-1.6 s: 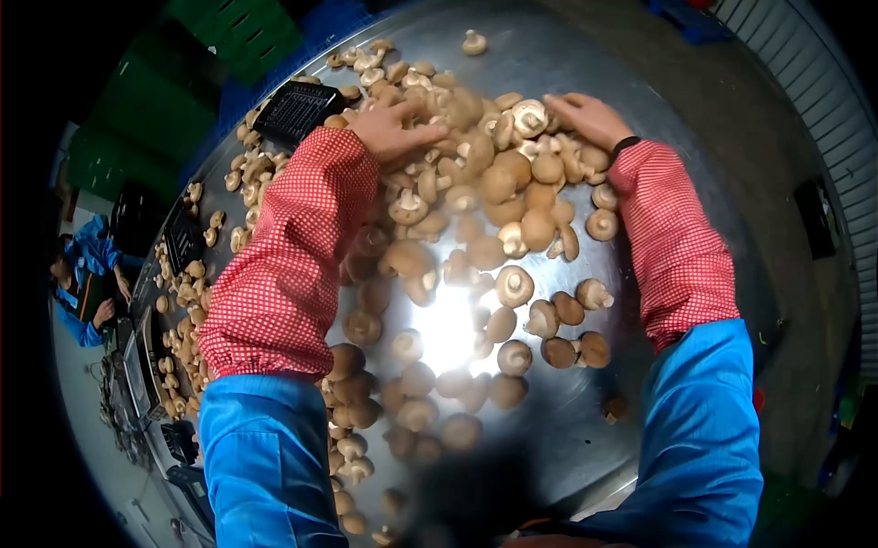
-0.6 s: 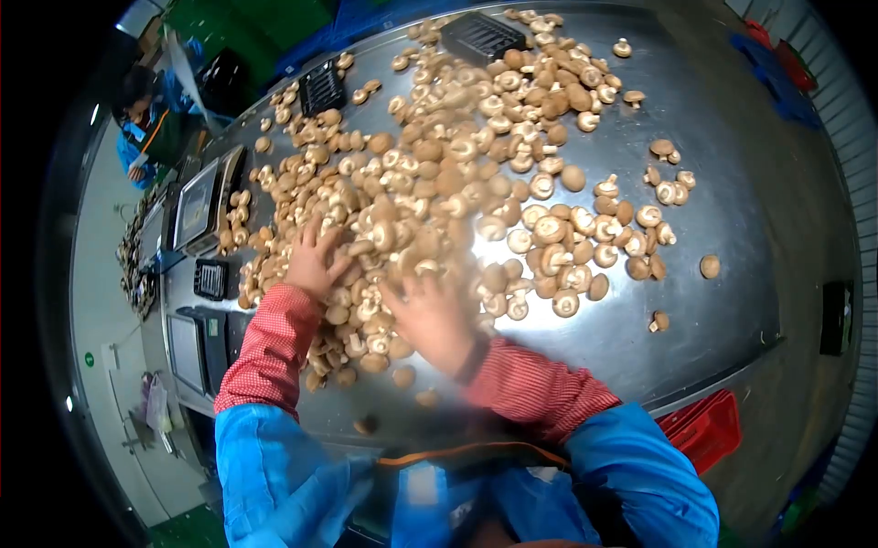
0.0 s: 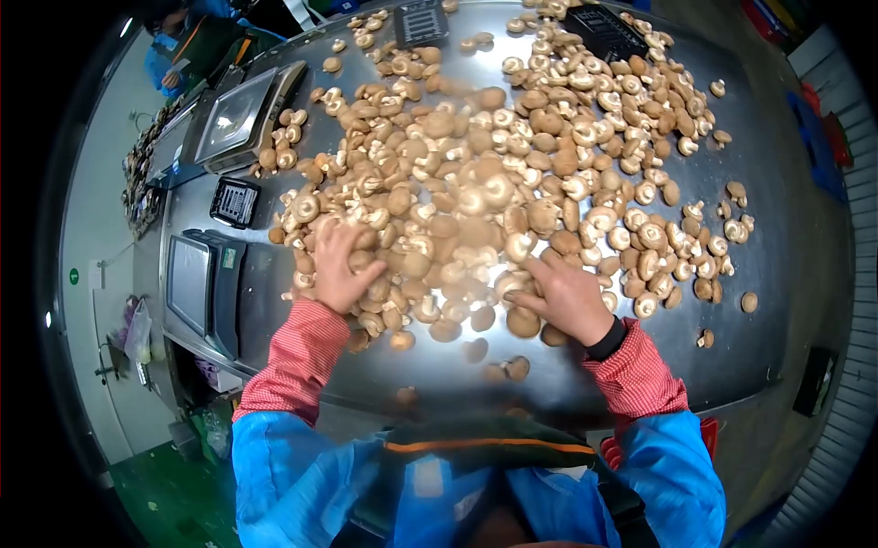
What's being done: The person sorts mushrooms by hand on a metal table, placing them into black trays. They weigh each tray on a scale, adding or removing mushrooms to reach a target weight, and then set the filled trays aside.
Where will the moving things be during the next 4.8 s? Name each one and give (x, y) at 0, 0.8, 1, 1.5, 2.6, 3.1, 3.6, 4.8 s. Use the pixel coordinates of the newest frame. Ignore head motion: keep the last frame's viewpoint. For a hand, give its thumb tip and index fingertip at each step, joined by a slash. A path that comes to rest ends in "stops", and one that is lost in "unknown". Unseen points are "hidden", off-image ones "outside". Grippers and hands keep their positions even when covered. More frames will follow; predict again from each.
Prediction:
large brown mushroom: hidden (399, 181) (377, 286) (330, 257) (515, 461) hidden hidden hidden
large brown mushroom: hidden (316, 281) (343, 285) hidden (506, 440) hidden hidden hidden
left hand: (381, 263)/(366, 228) (310, 284)/(311, 267) (330, 286)/(336, 270) (291, 241)/(286, 218) (481, 452)/(507, 425) (494, 497)/(521, 489) (474, 270)/(490, 237) (477, 238)/(499, 207)
right hand: (516, 299)/(526, 262) (401, 171)/(400, 159) (374, 253)/(369, 270) (326, 259)/(329, 241) (518, 461)/(529, 420) (533, 509)/(549, 504) (566, 252)/(588, 228) (534, 282)/(550, 269)

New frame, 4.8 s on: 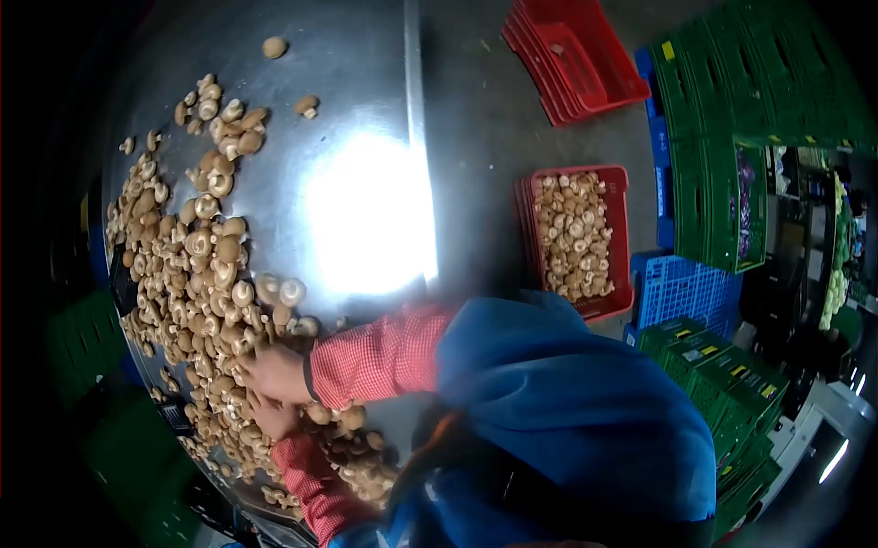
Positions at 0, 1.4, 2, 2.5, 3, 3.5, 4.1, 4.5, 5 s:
handful of brown mushrooms: hidden hidden hidden hidden (180, 379) (375, 282) (445, 326) (351, 329) hidden
left hand: (279, 389)/(251, 378) (349, 425)/(314, 418) (305, 456)/(280, 459) (231, 416)/(224, 410) (200, 383)/(185, 384) (196, 400)/(187, 405) (447, 357)/(439, 336) (202, 331)/(181, 328) (201, 336)/(186, 332)
right hand: (267, 382)/(254, 371) (223, 314)/(206, 313) (177, 327)/(158, 311) (178, 346)/(161, 333) (187, 385)/(172, 380) (393, 296)/(368, 286) (447, 330)/(431, 311) (332, 320)/(335, 323) (214, 309)/(210, 299)

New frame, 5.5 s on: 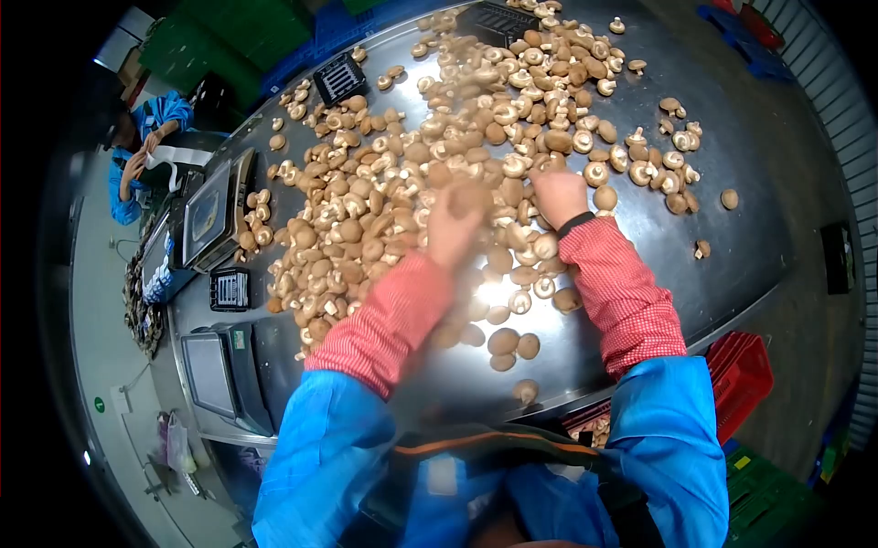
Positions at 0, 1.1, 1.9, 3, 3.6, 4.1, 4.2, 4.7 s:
grey digital scale with green display: (219, 374) (219, 374) (219, 374) (219, 374) (219, 374) (225, 379) (239, 371) (238, 373)
left hand: (484, 210)/(472, 184) (521, 425)/(549, 400) (423, 275)/(427, 255) (429, 246)/(417, 202) (300, 358)/(271, 336) (182, 369)/(168, 364) (185, 370)/(178, 369) (183, 373)/(194, 376)
right hand: (541, 186)/(540, 179) (615, 376)/(641, 365) (456, 227)/(463, 172) (420, 205)/(436, 159) (527, 266)/(563, 241) (286, 352)/(280, 341) (251, 350)/(249, 341) (230, 311)/(232, 306)

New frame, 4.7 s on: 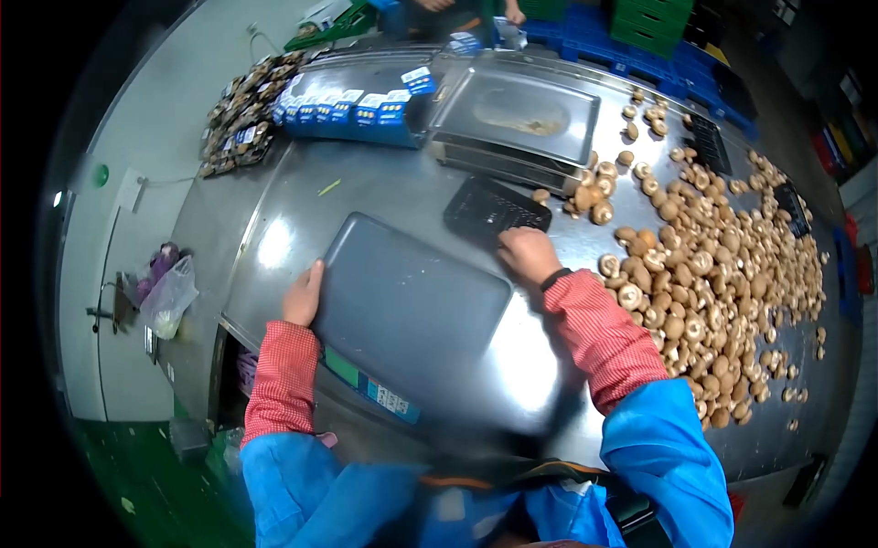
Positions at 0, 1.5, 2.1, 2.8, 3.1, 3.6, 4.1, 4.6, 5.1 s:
grey digital scale with green display: (409, 318) (427, 324) stops
black plastic tray: (497, 216) (599, 444) (655, 460) (637, 428) (647, 430) (571, 378) (432, 310) (420, 319) (420, 319)
brown mushroom with white stem: hidden hidden hidden hidden hidden (619, 357) (487, 326) (499, 334) (554, 359)
brown-capped mushroom: hidden hidden hidden hidden hidden (607, 310) (493, 278) stops
left hand: (315, 262)/(317, 272) (567, 424)/(574, 391) (612, 404)/(640, 343) (651, 447)/(675, 396) (642, 429)/(635, 385) (574, 338)/(569, 315) (442, 279)/(455, 265) (326, 269)/(347, 266) (336, 299)/(334, 282)
right hand: (502, 251)/(508, 246) (605, 475)/(646, 454) (677, 458)/(688, 453) (682, 416)/(671, 401) (685, 426)/(671, 414) (603, 388)/(590, 372) (488, 353)/(506, 336) (503, 358)/(533, 323) (549, 371)/(564, 351)

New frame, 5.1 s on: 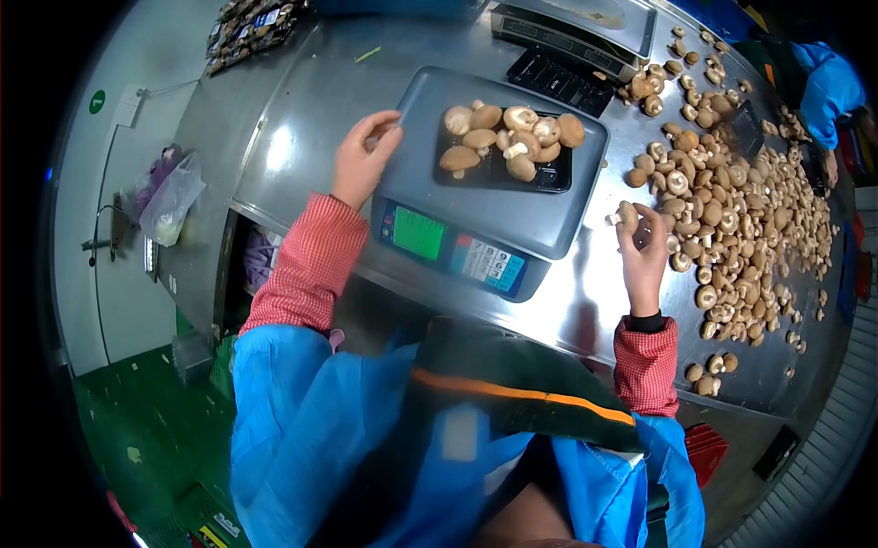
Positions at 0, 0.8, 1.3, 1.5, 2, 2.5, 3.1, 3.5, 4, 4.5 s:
black plastic tray: (503, 148) (503, 148) (503, 148) (502, 151) (490, 132) outside outside stops
black plastic tray: (560, 81) (560, 81) (560, 81) (560, 81) (560, 81) (560, 85) (560, 87) (559, 89) (650, 111) (663, 332)
brown-capped mushroom: (569, 130) (571, 127) (577, 158) (565, 148) (525, 135) outside outside outside hidden hidden
left hand: (399, 132)/(395, 117) (513, 191)/(529, 122) (423, 169)/(424, 150) (434, 169)/(432, 155) (425, 154)/(428, 139) (400, 9)/(397, 2) (413, 7)/(418, 8) (455, 49)/(466, 47) (599, 114)/(607, 114) (682, 289)/(678, 253)
right hand: (620, 227)/(633, 210) (573, 132)/(588, 110) (579, 154)/(588, 145) (573, 144)/(576, 137) (603, 106)/(604, 106) (561, 110)/(568, 106) (561, 108)/(565, 107) (563, 110)/(563, 109) (657, 154)/(667, 160) (680, 346)/(681, 336)

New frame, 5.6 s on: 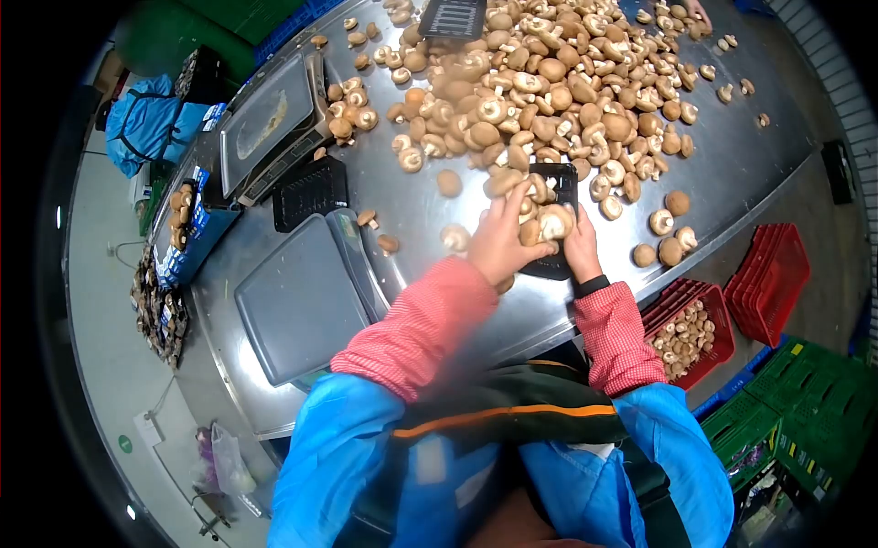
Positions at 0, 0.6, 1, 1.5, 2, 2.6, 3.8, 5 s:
black plastic tray: (543, 222) (537, 243) (441, 260) (307, 290) (300, 300) (300, 300) (295, 304) (248, 258)
left hand: (547, 257)/(528, 187) (488, 255)/(460, 216) (421, 250)/(402, 216) (294, 289)/(289, 256) (250, 282)/(257, 262) (240, 328)/(242, 313) (288, 345)/(279, 336) (246, 291)/(243, 287)
right hand: (567, 207)/(560, 204) (579, 234)/(554, 227) (473, 265)/(466, 249) (459, 210)/(469, 202) (520, 269)/(511, 261) (551, 304)/(560, 284) (309, 278)/(305, 270) (302, 212)/(304, 207)

